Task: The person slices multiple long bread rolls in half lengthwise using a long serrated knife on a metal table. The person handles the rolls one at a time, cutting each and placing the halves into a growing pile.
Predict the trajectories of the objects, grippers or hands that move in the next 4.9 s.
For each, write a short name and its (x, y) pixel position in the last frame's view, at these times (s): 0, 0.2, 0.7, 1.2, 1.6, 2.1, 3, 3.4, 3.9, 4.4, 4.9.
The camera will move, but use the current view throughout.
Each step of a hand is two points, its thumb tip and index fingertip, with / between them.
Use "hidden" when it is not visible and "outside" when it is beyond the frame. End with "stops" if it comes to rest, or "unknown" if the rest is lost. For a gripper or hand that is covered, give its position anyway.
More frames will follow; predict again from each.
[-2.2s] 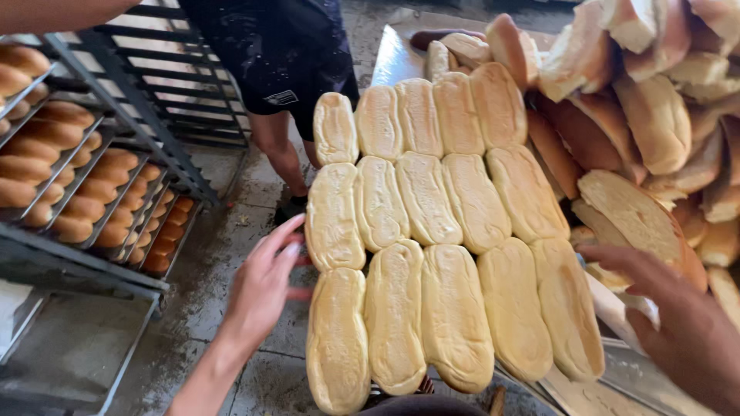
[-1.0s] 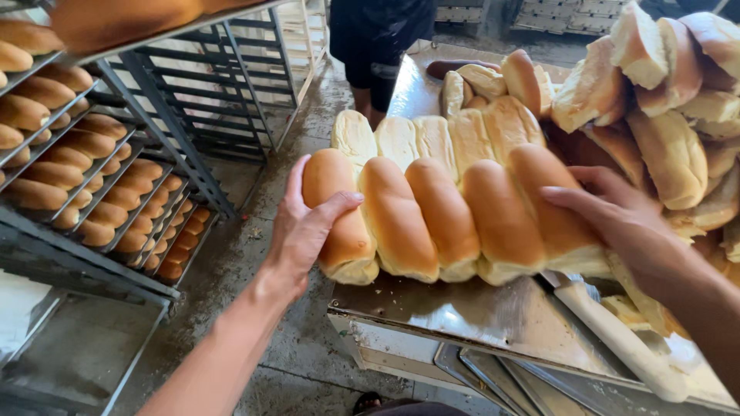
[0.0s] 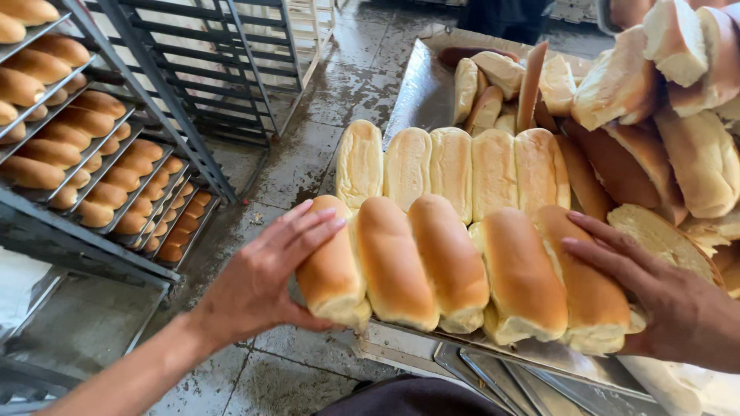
long serrated bread knife: (647, 372) (647, 372) (647, 372) (647, 372) (647, 372) (647, 372) (647, 372) (439, 155) (505, 175) (562, 181) (587, 31)
row of joined golden rolls: (451, 263) (466, 191) (453, 274) (453, 274) (453, 274) (453, 274) (453, 274) (460, 322) (447, 327) (435, 332) (445, 182)
row of joined golden rolls: (462, 320) (463, 238) (471, 337) (471, 337) hidden hidden hidden hidden hidden hidden hidden
row of joined browned rolls: (451, 168) (451, 168) (451, 168) (447, 163) (477, 146) (475, 141) (470, 232) (465, 242) (453, 282) (432, 252) (426, 89)
left hand: (344, 327)/(340, 217) (321, 154)/(307, 108) (330, 160)/(321, 161) (365, 158)/(370, 164) (339, 176)/(356, 137) (376, 112)/(393, 131) (360, 186)/(331, 133) (337, 210)/(341, 192) (301, 281)/(266, 215) (275, 229)/(298, 223) (295, 158)/(295, 149)
right hand: (591, 344)/(564, 236) (592, 209)/(594, 152) (595, 238)/(593, 237) (547, 194)/(546, 203) (635, 200)/(637, 181) (623, 175)/(580, 176) (652, 226)/(631, 235) (595, 323)/(599, 287) (637, 279)/(625, 285) (599, 302)/(587, 283) (597, 77)/(590, 69)

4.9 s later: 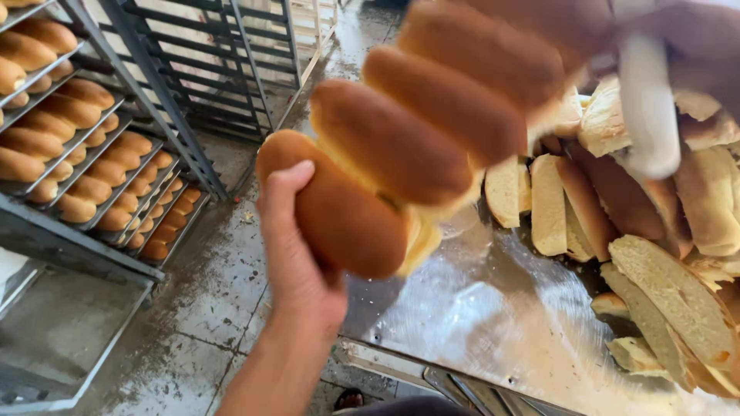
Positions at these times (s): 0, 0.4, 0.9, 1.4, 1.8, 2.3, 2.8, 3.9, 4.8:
long serrated bread knife: (642, 58) (689, 66) (652, 213) (617, 231) (641, 243) (562, 339) (599, 381) (552, 375) (569, 397)
row of joined golden rolls: (457, 202) (455, 200) (444, 151) stops
row of joined golden rolls: hidden (453, 211) (428, 186) stops
row of joined browned rolls: (445, 102) (467, 86) stops
long bread roll: hidden hidden (492, 158) (511, 228) (498, 269) (469, 331) (504, 332) (500, 320) (496, 330)
left hand: (299, 179)/(300, 162) (453, 147)/(384, 135) (479, 181)/(489, 133) (546, 184)/(529, 157) (520, 244)/(466, 210) (484, 299)/(453, 256) (483, 296)/(446, 284) (479, 292)/(442, 274) (486, 293)/(440, 285)
right hand: (635, 106)/(627, 96) (644, 112)/(634, 115) (606, 310)/(604, 316) (578, 325)/(566, 324) (639, 340)/(610, 337) outside outside outside/(585, 406) outside

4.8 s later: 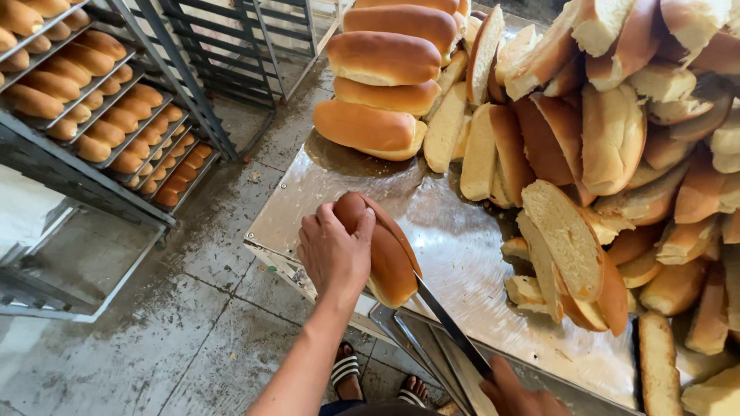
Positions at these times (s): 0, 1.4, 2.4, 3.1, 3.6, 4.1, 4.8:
long serrated bread knife: (434, 306) (404, 277) (423, 302) (538, 195) (733, 197) outside outside
long bread roll: (379, 248) (371, 246) (372, 244) (447, 207) (539, 203) (688, 157) outside
left hand: (368, 212)/(330, 206) (337, 211)/(318, 196) (342, 213)/(320, 194) (462, 191)/(415, 161) (574, 188)/(551, 103) unknown
right hand: (480, 362)/(491, 356) (485, 367)/(485, 350) (483, 384)/(489, 353) (566, 332)/(548, 312) (716, 397)/(694, 370) outside outside/(739, 360)

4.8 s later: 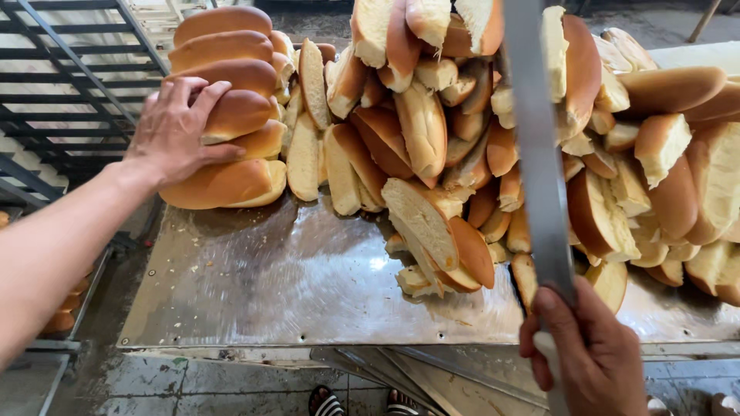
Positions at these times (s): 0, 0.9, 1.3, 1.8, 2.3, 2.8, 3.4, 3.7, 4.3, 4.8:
long serrated bread knife: (540, 162) (397, 191) (415, 204) (362, 216) (278, 268) (335, 222) (361, 324) (357, 321) (336, 326) (329, 317)
row of joined browned rolls: (225, 69) (202, 122) (231, 172) (226, 228) (249, 231) (306, 224) stops
long bread roll: hidden hidden hidden (202, 324) (233, 313) (239, 301) (246, 292) (263, 305) (253, 309) (222, 311)
long bread roll: hidden hidden hidden (224, 266) (243, 261) (287, 254) (287, 263) stops
left hand: (245, 149)/(220, 79) (215, 102)/(231, 114) (220, 161)/(245, 156) (245, 344)/(260, 314) (235, 295)/(160, 269) (271, 218)/(249, 170) (226, 250)/(188, 236) (226, 270)/(198, 258) (243, 281)/(177, 279) (198, 281)/(146, 274)
right hand: (548, 302)/(534, 298) (455, 317)/(450, 324) (457, 308)/(456, 321) (426, 314)/(435, 327) (373, 332)/(391, 340) (412, 350)/(412, 349) (453, 404)/(452, 381) (456, 399)/(452, 376) (405, 386)/(397, 357) (398, 384)/(400, 357)

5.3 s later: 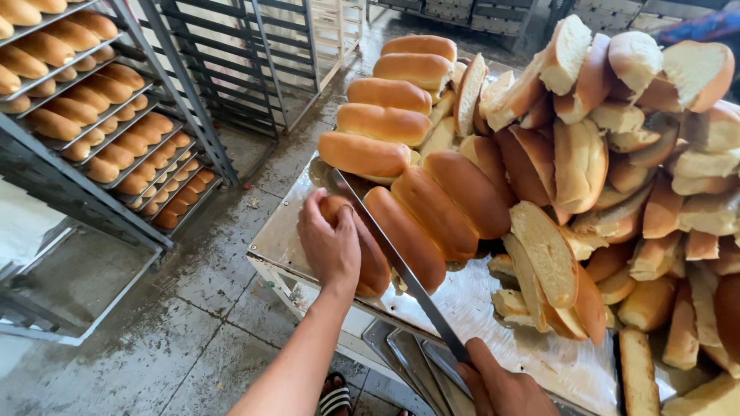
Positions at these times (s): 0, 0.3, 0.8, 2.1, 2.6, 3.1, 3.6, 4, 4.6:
long serrated bread knife: (405, 272) (406, 270) (417, 295) (392, 298) (406, 310) (409, 306) (395, 268) (402, 286) (382, 274)
long bread roll: (361, 248) (361, 244) (360, 240) (358, 242) (357, 252) (367, 250) (347, 242) (349, 230) (350, 226)
left hand: (342, 208)/(320, 194) (340, 203)/(324, 189) (338, 203)/(321, 189) (341, 205)/(323, 192) (355, 219)/(321, 210) (372, 224)/(344, 202) (329, 202)/(303, 189) (326, 203)/(307, 186) (327, 205)/(311, 189)
right hand: (462, 370)/(466, 347) (466, 357)/(470, 336) (452, 367)/(464, 358) (417, 342)/(423, 338) (431, 362)/(442, 347) (414, 330)/(424, 325) (443, 368)/(454, 345) (471, 386)/(479, 366) (425, 353)/(436, 327)

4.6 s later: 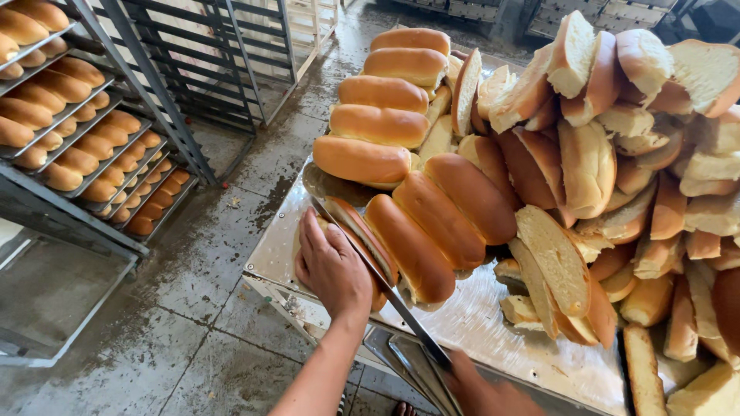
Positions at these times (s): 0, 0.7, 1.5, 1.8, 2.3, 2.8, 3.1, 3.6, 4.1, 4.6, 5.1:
long serrated bread knife: (387, 291) (404, 317) (535, 222) outside outside (492, 286) (454, 316) (419, 297) (431, 322) (445, 310) (437, 329)
row of joined browned rolls: (439, 222) (439, 222) (439, 222) (439, 222) (439, 222) (442, 235) (425, 263) (440, 258) stops
long bread roll: (356, 248) (363, 254) (341, 215) outside (708, 187) stops
long bread roll: (410, 248) (410, 248) (410, 248) (410, 248) (410, 248) (419, 261) (391, 289) (394, 293) (391, 293) (369, 281) (390, 290)
left hand: (330, 227)/(311, 209) (331, 227)/(309, 207) (364, 243)/(343, 209) (713, 24)/outside (700, 128)/(729, 81) (412, 212)/(380, 188) (375, 239)/(346, 222) (373, 246)/(348, 229) (375, 246)/(346, 228) (350, 232)/(324, 219) (358, 237)/(340, 227)
right hand: (439, 373)/(447, 343) (460, 396)/(459, 376) (570, 383)/(559, 376) outside outside/(731, 396) (555, 399)/(565, 389) outside/(536, 405) (473, 385)/(476, 362) (484, 410)/(492, 374) outside/(517, 399) outside/(522, 402)

